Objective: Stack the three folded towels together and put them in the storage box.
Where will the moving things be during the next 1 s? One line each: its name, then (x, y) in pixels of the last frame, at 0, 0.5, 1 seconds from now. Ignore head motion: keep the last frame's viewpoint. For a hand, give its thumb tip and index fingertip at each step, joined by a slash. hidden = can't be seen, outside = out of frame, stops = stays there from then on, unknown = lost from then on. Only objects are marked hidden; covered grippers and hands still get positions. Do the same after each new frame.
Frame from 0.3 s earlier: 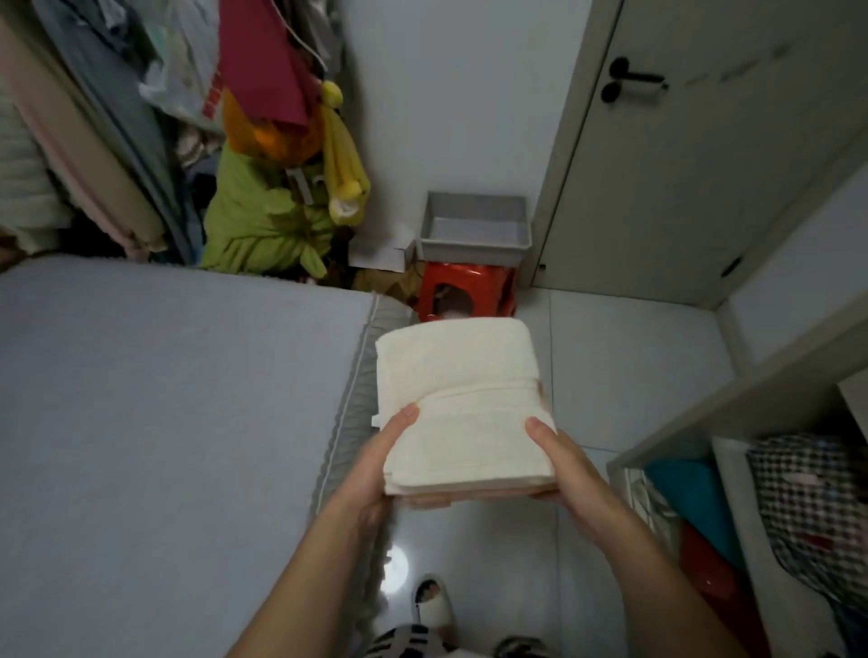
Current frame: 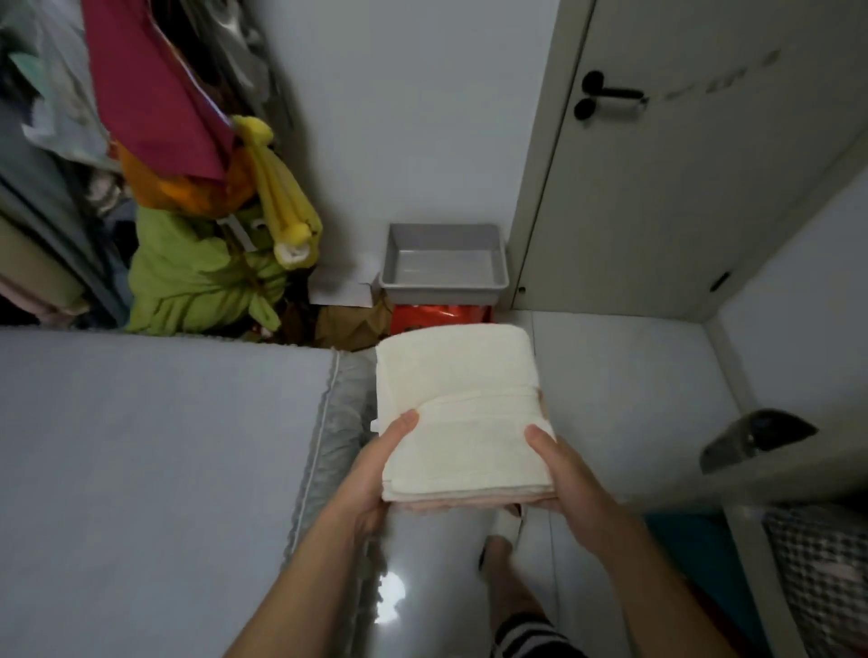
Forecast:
stack of folded towels with cream top: (462, 412) (442, 230) (427, 213)
left hand: (421, 419)/(433, 424) (411, 230)/(417, 247) (403, 213)/(409, 220)
right hand: (525, 430)/(512, 429) (482, 231)/(477, 238) (451, 218)/(454, 226)

